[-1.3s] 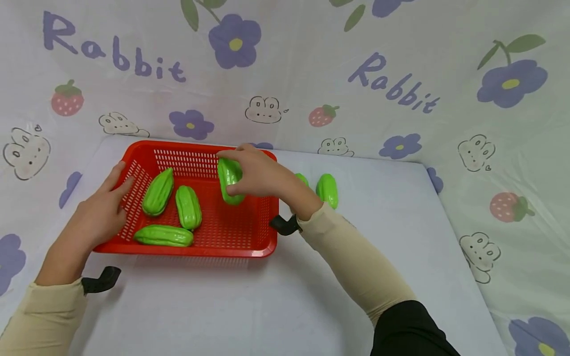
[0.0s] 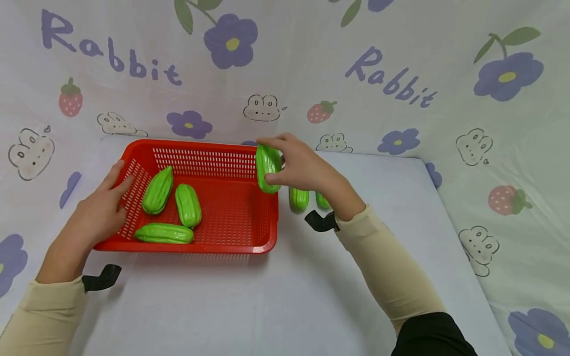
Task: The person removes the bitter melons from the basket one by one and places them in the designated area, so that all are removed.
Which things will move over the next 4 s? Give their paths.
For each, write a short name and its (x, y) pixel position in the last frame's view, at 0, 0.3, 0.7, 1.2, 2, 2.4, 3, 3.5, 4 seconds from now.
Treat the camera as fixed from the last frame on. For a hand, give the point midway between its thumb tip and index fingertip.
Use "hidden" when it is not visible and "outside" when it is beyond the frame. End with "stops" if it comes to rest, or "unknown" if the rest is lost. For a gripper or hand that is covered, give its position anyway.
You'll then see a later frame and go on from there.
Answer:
green bitter melon: (268, 167) (284, 165) (303, 158) (326, 157) (349, 164) (355, 169) (355, 178) (355, 185) (352, 190)
right hand: (269, 161) (284, 160) (301, 153) (324, 152) (343, 158) (348, 163) (349, 171) (348, 177) (347, 182)

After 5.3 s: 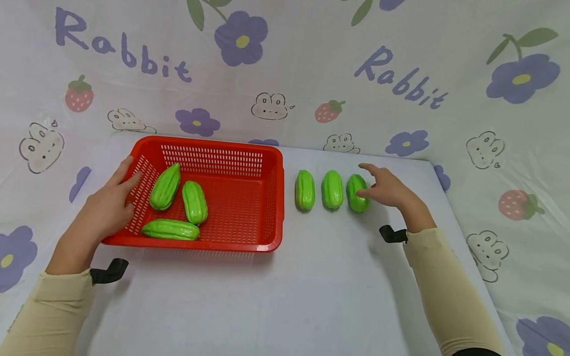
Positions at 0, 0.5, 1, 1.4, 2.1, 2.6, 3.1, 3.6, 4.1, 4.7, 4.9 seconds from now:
right hand: (356, 179) (350, 163) (331, 155) (317, 152) (290, 148) (271, 148) (259, 146) (247, 148) (233, 159) (218, 167) (216, 169)

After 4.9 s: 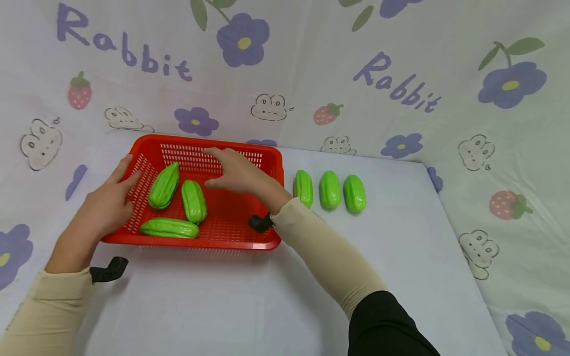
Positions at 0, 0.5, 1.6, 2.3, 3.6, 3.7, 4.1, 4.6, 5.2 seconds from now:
green bitter melon: (194, 201) (194, 201) (193, 200) (195, 199) (198, 175) (200, 174) (210, 172) (217, 173) (232, 167)
right hand: (217, 170) (212, 174) (197, 197) (199, 198) (202, 177) (204, 176) (214, 174) (220, 174) (235, 168)

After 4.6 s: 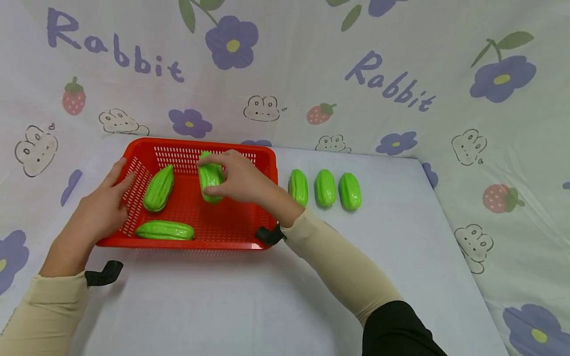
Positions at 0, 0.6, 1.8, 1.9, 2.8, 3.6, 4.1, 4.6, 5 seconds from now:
green bitter melon: (211, 178) (226, 172) (254, 182) (258, 183) (286, 191) (299, 207) (301, 220) (300, 231) (299, 237)
right hand: (214, 179) (228, 173) (253, 181) (256, 182) (284, 190) (296, 203) (298, 213) (297, 224) (296, 230)

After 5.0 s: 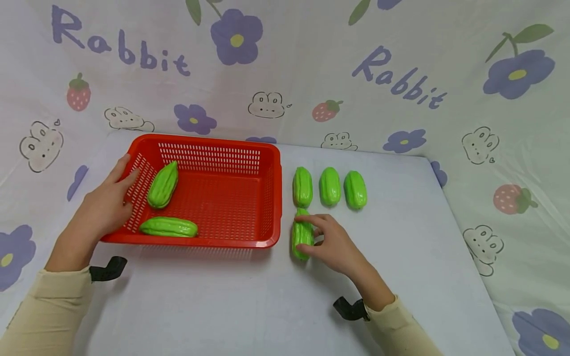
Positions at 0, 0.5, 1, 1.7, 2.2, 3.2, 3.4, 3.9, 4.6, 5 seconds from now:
right hand: (300, 228) (300, 232) (300, 232) (302, 228) (305, 218) (292, 181) (287, 175) (269, 162) (249, 156) (236, 153)

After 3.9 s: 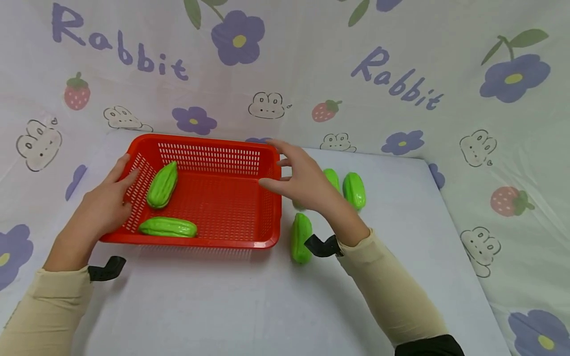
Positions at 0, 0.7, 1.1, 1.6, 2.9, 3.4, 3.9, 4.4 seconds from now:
right hand: (270, 162) (249, 156) (236, 152) (221, 153) (202, 158) (194, 166) (181, 178) (176, 184)

